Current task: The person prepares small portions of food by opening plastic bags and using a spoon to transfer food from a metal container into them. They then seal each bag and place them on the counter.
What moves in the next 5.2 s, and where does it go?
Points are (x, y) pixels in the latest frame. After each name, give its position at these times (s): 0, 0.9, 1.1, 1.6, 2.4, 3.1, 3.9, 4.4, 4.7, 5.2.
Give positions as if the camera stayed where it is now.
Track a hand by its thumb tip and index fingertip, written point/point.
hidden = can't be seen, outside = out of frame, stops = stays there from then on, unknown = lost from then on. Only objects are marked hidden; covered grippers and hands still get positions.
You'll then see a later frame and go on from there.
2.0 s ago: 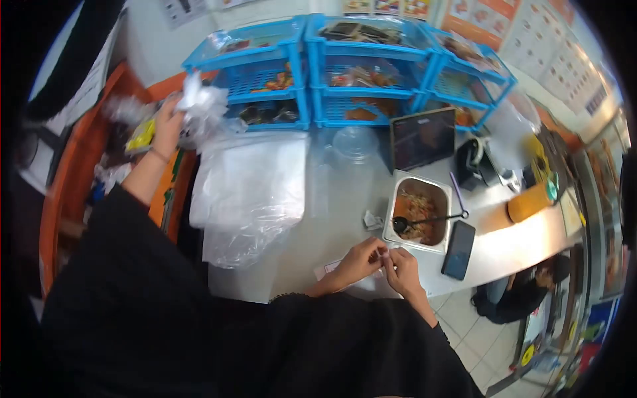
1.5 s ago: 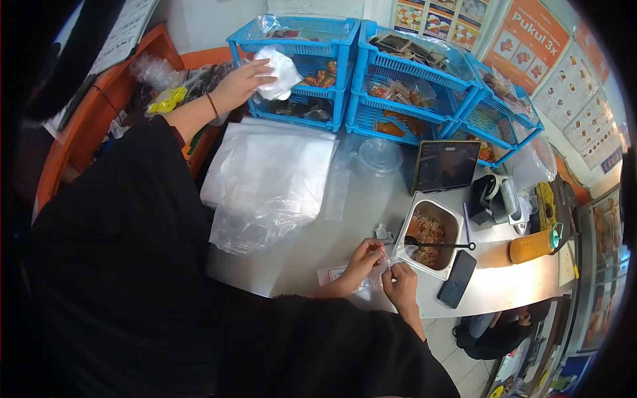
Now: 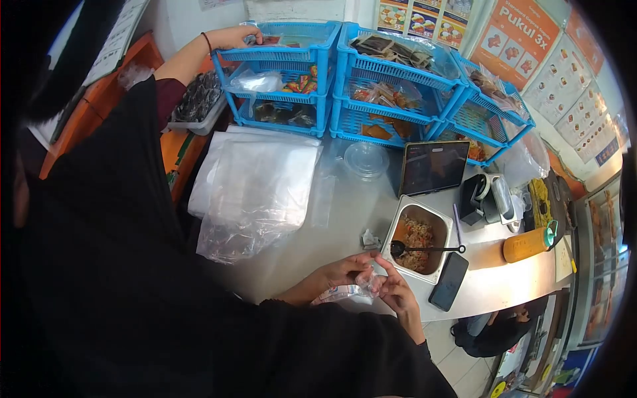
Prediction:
small clear zip bag: (369, 282) (396, 263) (383, 254) (386, 249) (384, 267) (377, 269) (404, 295) (423, 294) (377, 266) (377, 262)
black long-handled spoon: (423, 249) (423, 249) (423, 249) (423, 249) (423, 249) (423, 249) (423, 249) (423, 249) (420, 249) (409, 244)
left hand: (341, 249)/(353, 240) (380, 265)/(384, 259) (379, 259)/(381, 249) (373, 257)/(386, 254) (379, 271)/(392, 255) (375, 274)/(379, 260) (404, 300)/(405, 285) (426, 297)/(422, 282) (388, 271)/(371, 260) (391, 264)/(376, 252)
right hand: (387, 293)/(376, 259) (394, 263)/(397, 260) (388, 263)/(390, 264) (395, 259)/(400, 260) (354, 293)/(370, 269) (357, 301)/(365, 277) (393, 326)/(393, 304) (418, 317)/(417, 300) (454, 261)/(458, 252) (444, 249)/(440, 243)

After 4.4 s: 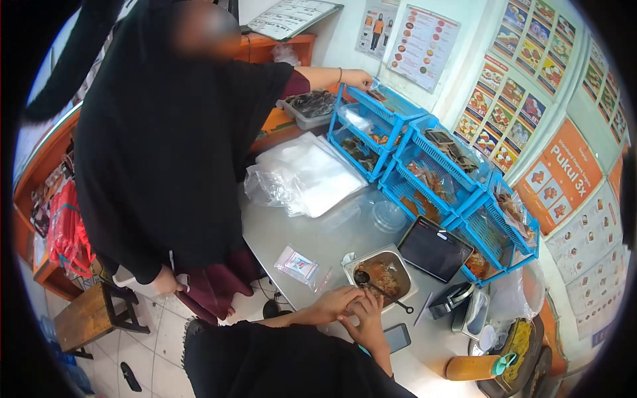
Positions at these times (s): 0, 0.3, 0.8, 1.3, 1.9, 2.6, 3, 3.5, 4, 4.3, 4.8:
small clear zip bag: (355, 303) (341, 262) (343, 259) (328, 268) (336, 272) (336, 262) (327, 261) (334, 268) (334, 265) (336, 259) (333, 264)
black long-handled spoon: (383, 293) (379, 289) (375, 284) (376, 285) (374, 285) (387, 289) (379, 293) (363, 294) (380, 291) (388, 288) (375, 287)
left hand: (356, 311)/(362, 295) (345, 272)/(340, 255) (350, 266)/(347, 255) (337, 273)/(336, 261) (344, 279)/(344, 268) (345, 268)/(339, 253) (335, 263)/(331, 253) (335, 259)/(340, 254) stops
right hand: (338, 319)/(348, 305) (397, 306)/(404, 299) (396, 296)/(396, 289) (398, 296)/(396, 292) (396, 293)/(395, 289) (400, 298)/(402, 296) (394, 306)/(396, 303) (379, 309)/(380, 309) (397, 310)/(397, 310) (408, 303)/(411, 301) (393, 295)/(394, 292)

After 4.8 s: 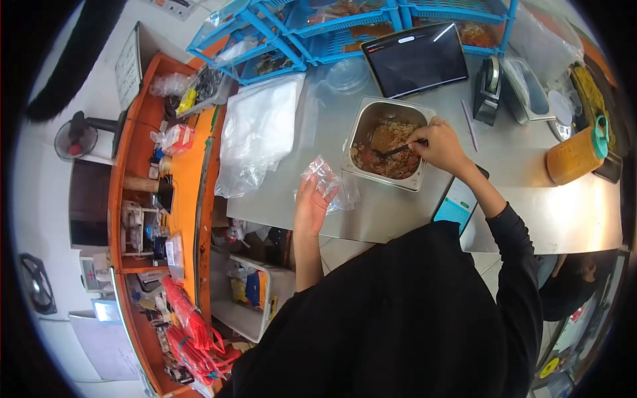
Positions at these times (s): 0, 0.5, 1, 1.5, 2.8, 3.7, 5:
small clear zip bag: (322, 179) (319, 182) (322, 184) (326, 179) (324, 176) (356, 144) (373, 152)
black long-handled spoon: (397, 150) (406, 148) (395, 162) (390, 171) (398, 166) (431, 125) (405, 126)
left hand: (312, 178)/(317, 165) (301, 180)/(314, 168) (306, 181)/(316, 172) (312, 177)/(320, 168) (317, 175)/(317, 162) (364, 155)/(342, 122) (368, 146)/(379, 131)
right hand: (414, 146)/(413, 142) (431, 146)/(430, 142) (421, 168)/(416, 161) (409, 178)/(405, 173) (421, 175)/(420, 169) (469, 131)/(467, 131) (433, 114)/(422, 109)

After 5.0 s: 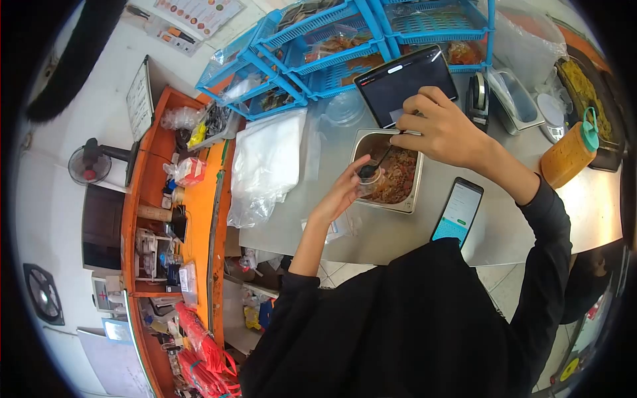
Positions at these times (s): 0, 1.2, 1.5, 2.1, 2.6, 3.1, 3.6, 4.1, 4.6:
small clear zip bag: (367, 181) (361, 178) (355, 176) (370, 186) (377, 204) (376, 211) (374, 219) (368, 207) (370, 223)
black long-handled spoon: (383, 157) (384, 159) (407, 129) (402, 157) stops
left hand: (361, 176)/(372, 160) (371, 180)/(367, 165) (358, 180)/(358, 163) (363, 193)/(363, 172) (373, 209)/(366, 178) (390, 210)/(380, 187) (386, 225)/(386, 216) (351, 206)/(353, 204) (357, 224)/(352, 222)
right hand: (413, 142)/(401, 139) (422, 153)/(412, 148) (439, 123)/(438, 121) (387, 179)/(383, 181) (390, 204)/(390, 198) (391, 197)/(398, 195) (384, 217)/(376, 209) (387, 202)/(375, 191) (386, 218)/(371, 188)

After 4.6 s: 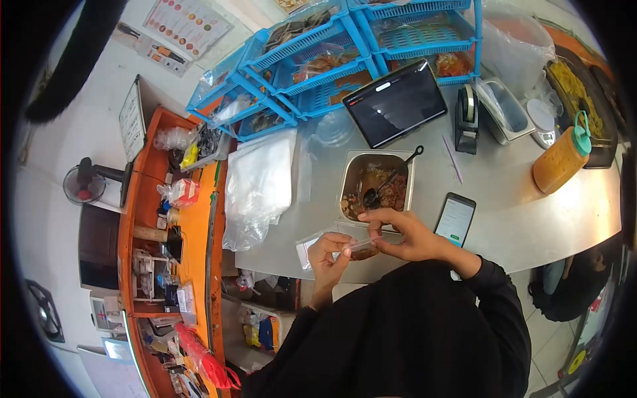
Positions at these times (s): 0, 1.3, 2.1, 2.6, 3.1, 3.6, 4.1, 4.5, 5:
small clear zip bag: (361, 249) (301, 77) hidden hidden hidden hidden hidden hidden hidden
labeled pack of small zip bags: (311, 251) (311, 251) (327, 256) (346, 264) (343, 248) stops
small clear zip bag: hidden hidden hidden (361, 241) (381, 238) (386, 238) (387, 226) (376, 239) (380, 267)
left hand: (349, 249)/(344, 248) (297, 82)/(293, 75) (356, 263)/(338, 233) (356, 262)/(345, 242) (369, 259)/(368, 248) (382, 255)/(383, 247) (380, 239)/(379, 233) (369, 240)/(366, 244) (374, 258)/(366, 267)
right hand: (377, 243)/(361, 216) (413, 218)/(410, 183) (367, 257)/(360, 250) (389, 246)/(374, 241) (395, 235)/(385, 229) (391, 253)/(393, 252) (391, 248)/(401, 248) (382, 248)/(385, 244) (392, 264)/(389, 267)

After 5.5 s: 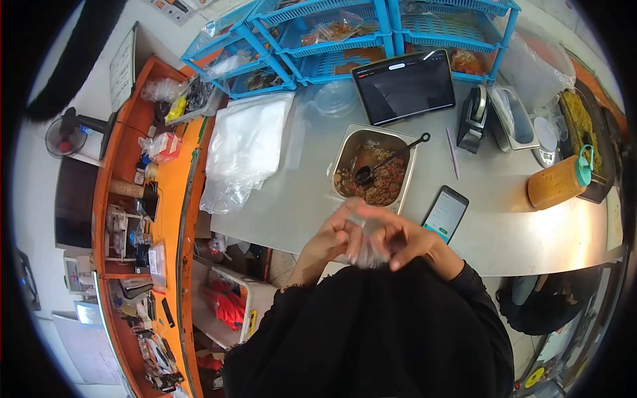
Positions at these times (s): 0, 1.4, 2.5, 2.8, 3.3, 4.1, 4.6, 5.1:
black long-handled spoon: (390, 158) (390, 158) (378, 165) (371, 178) (385, 177) (370, 197) (397, 175) (387, 190)
small clear zip bag: (369, 245) (373, 223) (314, 203) (320, 204) (329, 214) (330, 214) (309, 210) (323, 211)
left hand: (331, 235)/(360, 207) (373, 236)/(379, 206) (329, 205)/(323, 189) (332, 206)/(326, 189) (344, 217)/(338, 198) (343, 217)/(338, 198) (310, 212)/(308, 195) (316, 211)/(316, 196)
right hand: (391, 276)/(352, 224) (379, 213)/(379, 193) (396, 157)/(396, 154) (390, 169)/(387, 167) (405, 171)/(402, 167) (385, 198)/(382, 194) (424, 178)/(426, 177) (411, 192)/(412, 184)

